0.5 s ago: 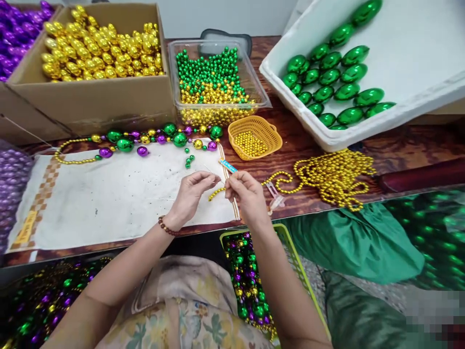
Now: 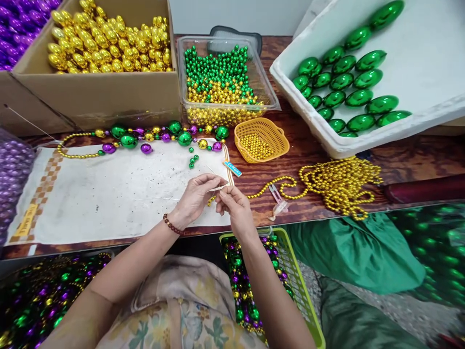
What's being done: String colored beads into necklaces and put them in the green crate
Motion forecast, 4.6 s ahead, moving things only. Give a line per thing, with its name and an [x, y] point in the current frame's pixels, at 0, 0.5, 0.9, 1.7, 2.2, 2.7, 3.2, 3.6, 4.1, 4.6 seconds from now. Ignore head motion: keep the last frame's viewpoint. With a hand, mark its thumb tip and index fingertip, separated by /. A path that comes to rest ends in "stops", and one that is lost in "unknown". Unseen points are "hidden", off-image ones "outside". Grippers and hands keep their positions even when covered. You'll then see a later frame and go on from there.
long gold bead strand: [336, 184] [335, 184] [336, 186] [337, 187] [334, 186] [334, 187] [338, 187] [339, 191] [346, 194] [358, 210]
long beading needle: [218, 188] [224, 187] hidden hidden hidden [240, 187] [256, 172] [252, 177] [244, 171] [228, 137]
left hand: [223, 179]/[221, 184] [231, 194]/[227, 198] [230, 193]/[225, 199] [222, 190]/[223, 194] [223, 190]/[220, 195] [227, 190]/[223, 196] [230, 194]/[229, 197] [227, 201]/[223, 207] [224, 197]/[225, 195] [234, 150]/[225, 161]
right hand: [219, 190]/[220, 197] [227, 194]/[220, 191] [239, 205]/[232, 206] [225, 196]/[217, 187] [223, 188]/[219, 188] [242, 186]/[242, 188] [247, 178]/[248, 181] [253, 174]/[255, 180] [240, 172]/[241, 176] [216, 185]/[212, 182]

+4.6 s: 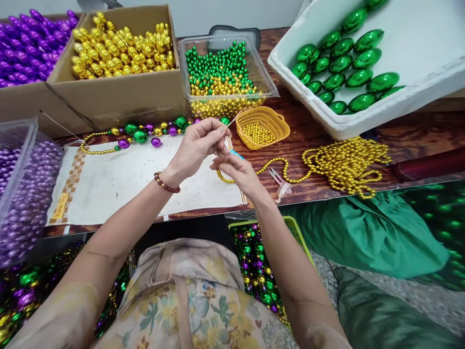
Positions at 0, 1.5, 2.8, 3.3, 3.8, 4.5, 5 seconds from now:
long gold bead strand: [344, 165] [337, 162] [337, 165] [320, 160] [250, 161] [187, 203] [180, 205]
long beading needle: [230, 123] [225, 172] stops
left hand: [233, 125]/[227, 136] [162, 134]/[158, 138] [192, 175]/[184, 184] [161, 163]/[161, 166] [65, 149]/[65, 162] [71, 216]/[72, 222] [70, 228]/[74, 233]
right hand: [221, 161]/[217, 161] [246, 151]/[251, 162] [256, 174]/[252, 173] [282, 119]/[294, 126] [198, 127]/[227, 132] [168, 213]/[170, 215] [166, 219]/[166, 217]

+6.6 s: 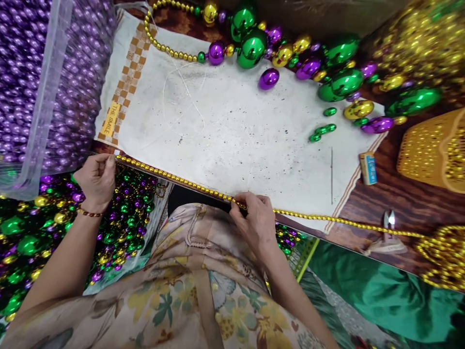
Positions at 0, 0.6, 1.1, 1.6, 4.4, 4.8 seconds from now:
long gold bead strand: [436, 252] outside outside outside outside outside
short gold bead strand: hidden [246, 165] [274, 188] [298, 218] [118, 49] [118, 49]
left hand: [114, 157]/[112, 156] [234, 160]/[245, 144] [365, 218]/[333, 223] [303, 217]/[279, 223] outside/[399, 222] [305, 150]/[290, 153]
right hand: [236, 202]/[235, 202] [313, 205]/[312, 207] unknown

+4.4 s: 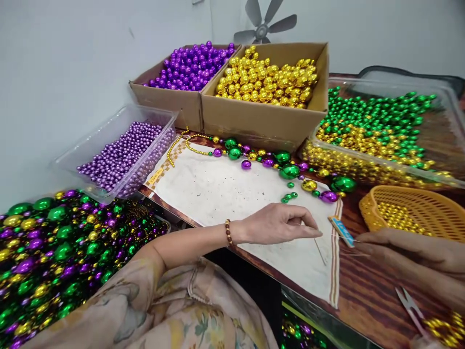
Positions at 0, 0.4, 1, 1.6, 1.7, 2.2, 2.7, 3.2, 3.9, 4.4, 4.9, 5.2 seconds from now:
pink thread snips: [414, 315] [414, 315] [414, 315] [414, 325] [414, 317] [384, 312] [394, 296] [363, 266] [259, 243] [323, 265] [354, 286] [354, 286]
left hand: [330, 240]/[309, 237] [253, 193]/[248, 196] [245, 194]/[241, 194] [252, 209]/[247, 211] [253, 210]/[248, 212] [258, 217]/[252, 217] [255, 219]/[250, 222] [248, 218]/[243, 220] [237, 215]/[232, 217] [228, 205]/[225, 206] [226, 197]/[221, 198] [214, 193]/[210, 194]
right hand: [360, 252]/[349, 245] [371, 243]/[374, 242] [446, 340]/[435, 344] [445, 345]/outside [432, 344]/outside [398, 332]/[396, 320] [392, 299]/[390, 284] [371, 276]/[368, 269] [262, 250]/[258, 236] [317, 262]/[314, 250] [287, 245]/[283, 242] [264, 231]/[261, 232]

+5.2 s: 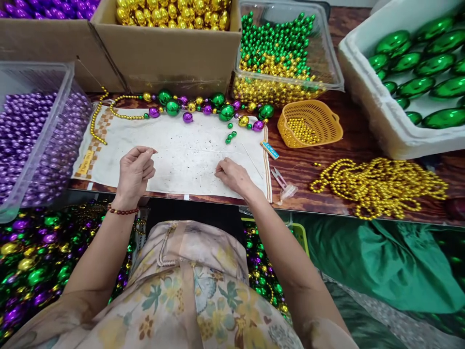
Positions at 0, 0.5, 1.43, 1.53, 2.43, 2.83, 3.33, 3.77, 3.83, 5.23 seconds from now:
long beading needle: [251, 160] [251, 160] [251, 160] [251, 160] [251, 160] [251, 160] [256, 162] [276, 160] [287, 158] [245, 169]
thin white thread: hidden hidden hidden hidden [262, 191] [260, 198] [274, 199] [272, 197] [273, 193] [252, 171]
left hand: [156, 151]/[152, 155] [137, 148]/[133, 153] [194, 164]/[191, 166] [208, 168]/[204, 171] [246, 196]/[243, 198] [252, 198]/[247, 202] [259, 167]/[259, 171] [278, 163]/[275, 165] [286, 161]/[283, 162] [252, 170]/[251, 173]
right hand: [218, 172]/[217, 174] [222, 167]/[225, 167] unknown

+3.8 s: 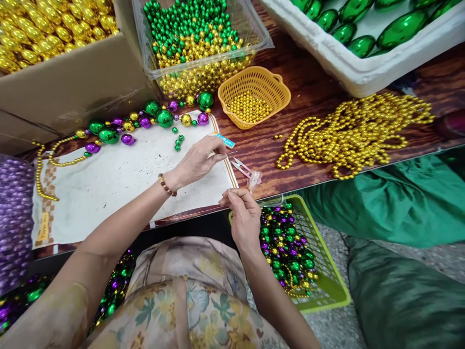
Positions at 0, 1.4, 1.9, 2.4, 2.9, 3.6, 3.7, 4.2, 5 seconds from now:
long beading needle: [227, 154] [179, 188] [179, 190] [181, 190] [178, 191] [181, 192] [181, 193] [186, 195] [181, 193]
thin white thread: [224, 198] [188, 186] [187, 186] [191, 184] [188, 188] stops
left hand: [226, 157]/[223, 160] [182, 189]/[190, 187] [182, 191]/[191, 189] [183, 193]/[190, 188] [182, 192]/[190, 190] [184, 195]/[193, 192] [184, 195]/[193, 192] [182, 197]/[196, 198] [184, 196]/[190, 194]
right hand: [230, 192]/[227, 196] [189, 187]/[189, 193] [188, 187]/[188, 193] [192, 187]/[190, 191] [190, 192]/[190, 197] stops

